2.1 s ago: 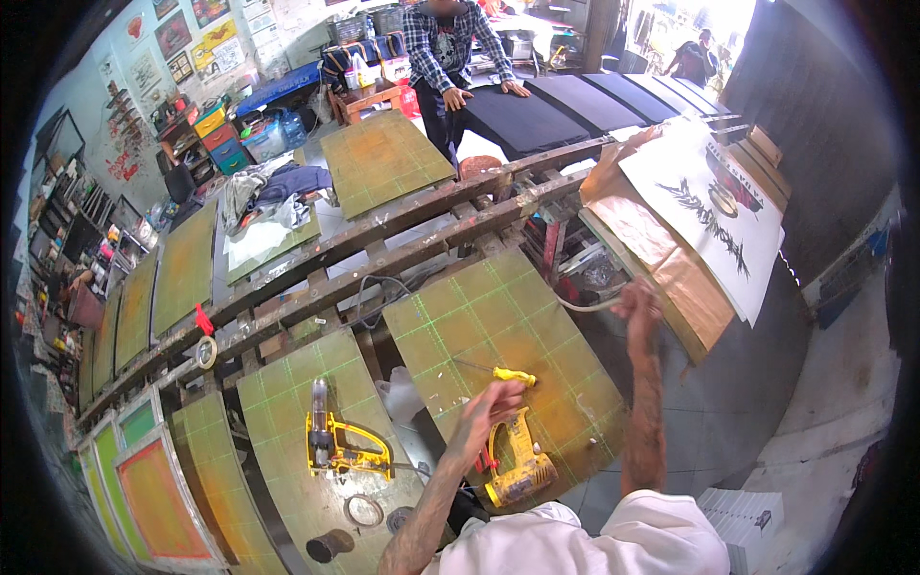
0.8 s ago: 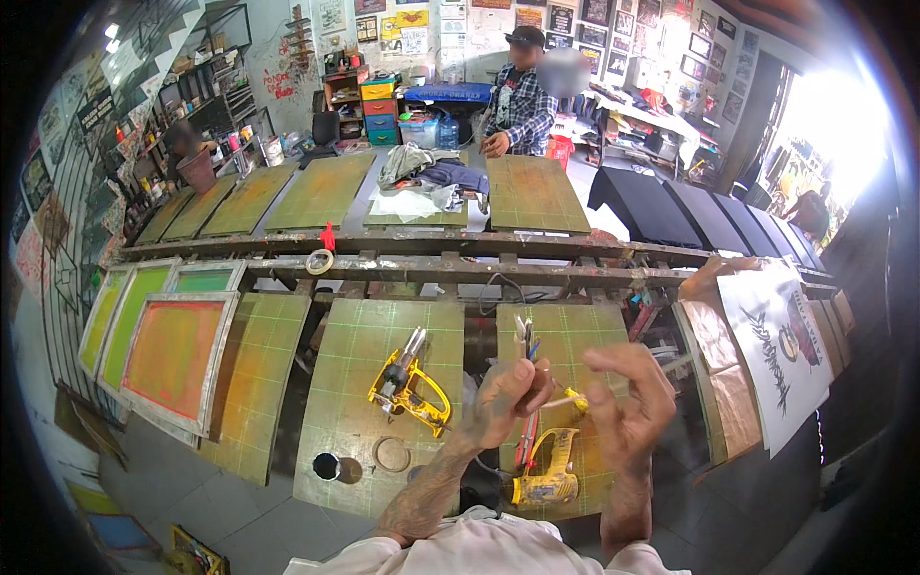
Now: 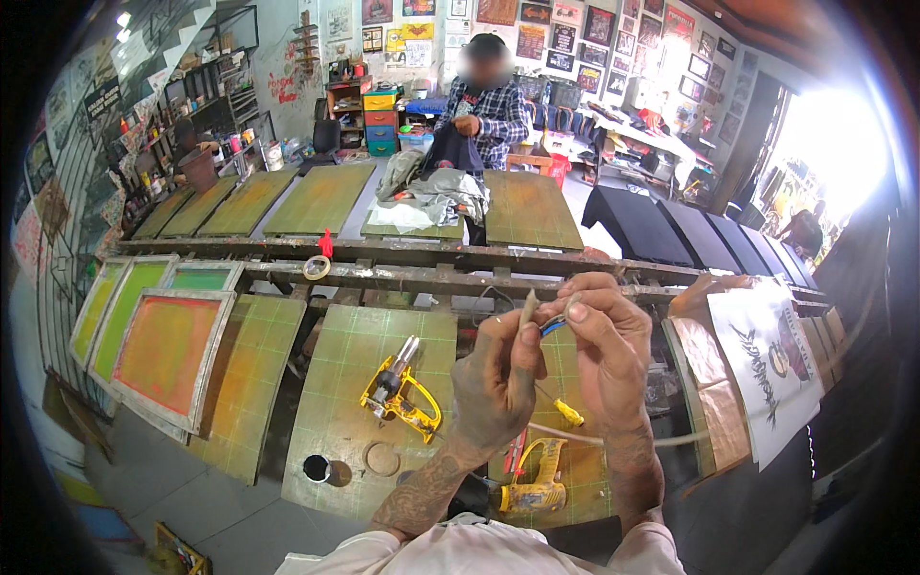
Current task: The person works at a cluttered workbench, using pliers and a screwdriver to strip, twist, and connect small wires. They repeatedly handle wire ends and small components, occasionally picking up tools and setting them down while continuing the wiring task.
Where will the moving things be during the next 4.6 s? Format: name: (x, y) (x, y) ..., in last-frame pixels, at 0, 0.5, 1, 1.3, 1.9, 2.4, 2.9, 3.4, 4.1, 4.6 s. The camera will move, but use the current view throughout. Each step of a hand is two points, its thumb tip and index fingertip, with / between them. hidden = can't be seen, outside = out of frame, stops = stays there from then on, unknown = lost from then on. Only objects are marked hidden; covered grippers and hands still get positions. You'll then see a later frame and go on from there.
beige electrical cable with stripped wire ends: (575, 437) (577, 469) (569, 399) (527, 409) (586, 482) (602, 451) (607, 411) (621, 416) (626, 470) (623, 488)
short dark power cord of the yellow heat gun: (473, 470) (473, 470) (473, 470) (473, 470) (473, 470) (473, 470) (473, 470) (473, 470) (455, 440) (445, 444)
left hand: (535, 334)/(534, 319) (543, 353)/(547, 333) (492, 376)/(494, 359) (472, 381)/(482, 373) (457, 463)/(455, 461) (485, 441)/(486, 440) (487, 430)/(501, 428) (504, 447)/(510, 419) (490, 476)/(496, 460) (481, 485)/(483, 485)
right hand: (574, 315)/(563, 307) (588, 314)/(577, 311) (657, 292)/(661, 282) (529, 384)/(543, 350) (473, 474)/(474, 464) (500, 455)/(510, 451) (515, 432)/(528, 433) (530, 422)/(542, 417) (557, 477)/(564, 472) (547, 470)/(554, 467)

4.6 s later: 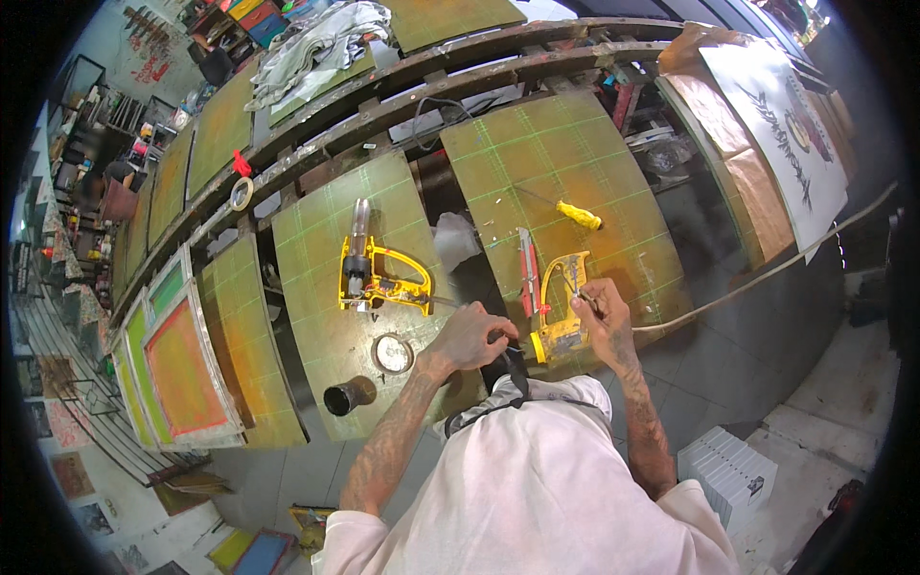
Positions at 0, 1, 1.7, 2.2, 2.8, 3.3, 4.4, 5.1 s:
beige electrical cable with stripped wire ends: (676, 322) (625, 287) (625, 287) (625, 287) (625, 287) (645, 281) (608, 261) (613, 274)
short dark power cord of the yellow heat gun: (451, 303) (453, 303) (451, 304) (448, 302) (452, 305) (441, 297) stops
left hand: (507, 342)/(509, 339) (512, 336)/(510, 332) (511, 336)/(507, 334) (510, 336)/(507, 334) (512, 337)/(509, 330) (494, 281)/(499, 277) (480, 293)/(487, 285) (483, 303)/(489, 293)
right hand: (576, 304)/(583, 297) (535, 334)/(529, 319) (522, 336)/(526, 333) (515, 343)/(521, 338) (528, 325)/(531, 335) (568, 254)/(568, 244) (519, 300)/(510, 287) (521, 315)/(510, 302)

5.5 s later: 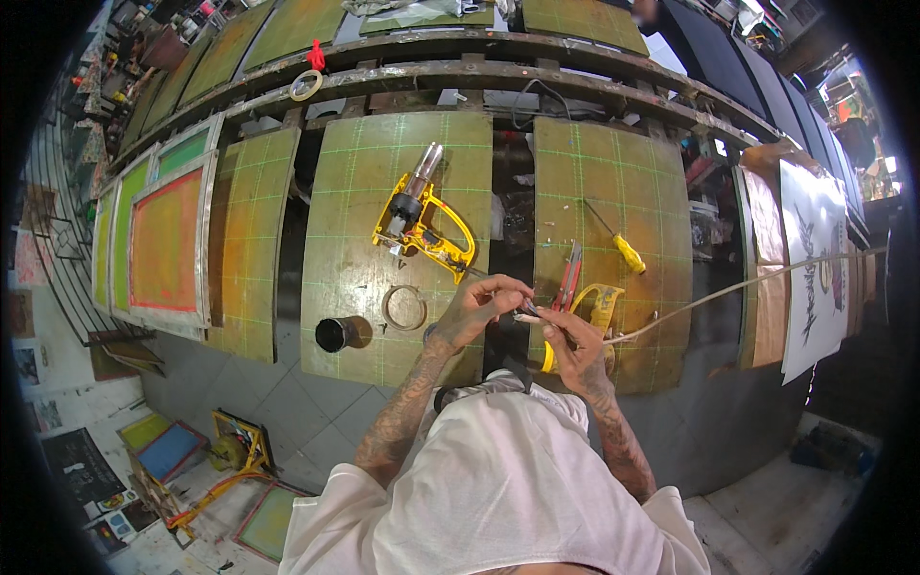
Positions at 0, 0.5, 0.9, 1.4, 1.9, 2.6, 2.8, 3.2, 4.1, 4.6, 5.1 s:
beige electrical cable with stripped wire ends: (661, 319) (666, 316) (669, 317) (675, 318) (668, 311) (678, 336) (683, 336) (677, 307) (732, 304) (727, 287) (721, 270)
short dark power cord of the yellow heat gun: (479, 273) (478, 276) (481, 275) (478, 281) (477, 284) (476, 279) (474, 282) (472, 277) (481, 293) (474, 294) (468, 293)
left hand: (519, 299)/(528, 294) (527, 296)/(525, 302) (524, 299)/(523, 305) (525, 293)/(528, 297) (516, 299)/(524, 288) (526, 308)/(531, 297) (522, 307)/(529, 300) (515, 300)/(522, 303) (542, 327)/(528, 325) (526, 334)/(520, 335) (508, 328)/(513, 332)
right hand: (547, 329)/(542, 313) (546, 333)/(547, 314) (538, 329)/(538, 308) (536, 312)/(541, 302) (531, 318)/(533, 305) (541, 312)/(544, 302) (544, 313)/(544, 304) (542, 321)/(539, 313) (545, 333)/(546, 324) (534, 334)/(533, 317) (528, 320)/(527, 302)

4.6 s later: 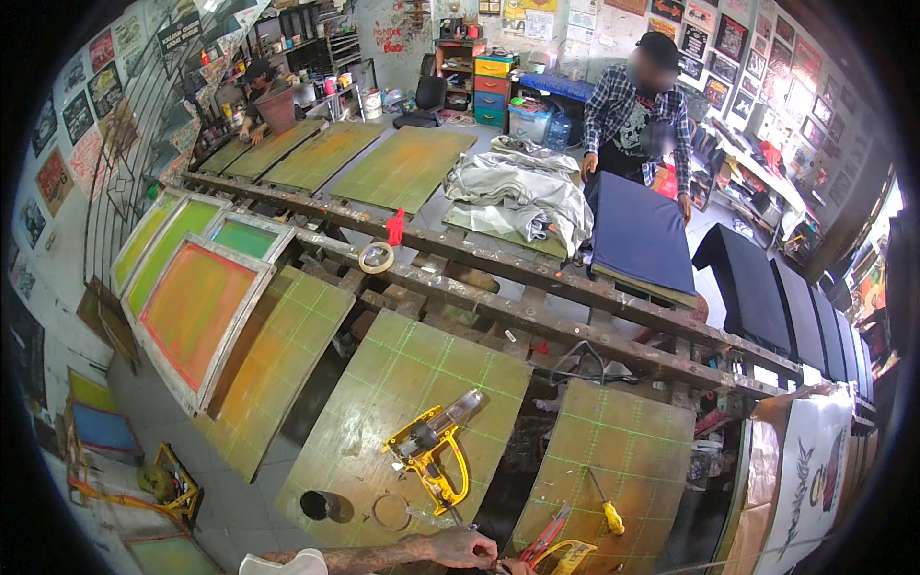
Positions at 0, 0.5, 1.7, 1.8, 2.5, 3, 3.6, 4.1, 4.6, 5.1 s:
beige electrical cable with stripped wire ends: (686, 557) (685, 543) hidden hidden outside (657, 563) (641, 539) (681, 571) outside outside
short dark power cord of the yellow heat gun: (459, 519) (453, 514) hidden hidden (458, 513) (456, 513) (448, 504) (452, 510) (435, 521) (457, 522)
left hand: (493, 565)/(487, 562) (479, 552)/(482, 555) (492, 539)/(500, 538) (493, 536)/(500, 535) (494, 540)/(503, 536) (486, 545)/(486, 550) (474, 539)/(473, 544) (484, 551)/(486, 544) (476, 549)/(477, 549) (490, 561)/(494, 554)
right hand: (500, 568)/(504, 556) (498, 557)/(503, 544) (501, 555)/(507, 555) (502, 555)/(508, 555) (506, 554)/(512, 557) (496, 560)/(496, 556) (491, 566)/(488, 559) (497, 555)/(500, 555) (479, 553)/(491, 551) (504, 569)/(513, 561)

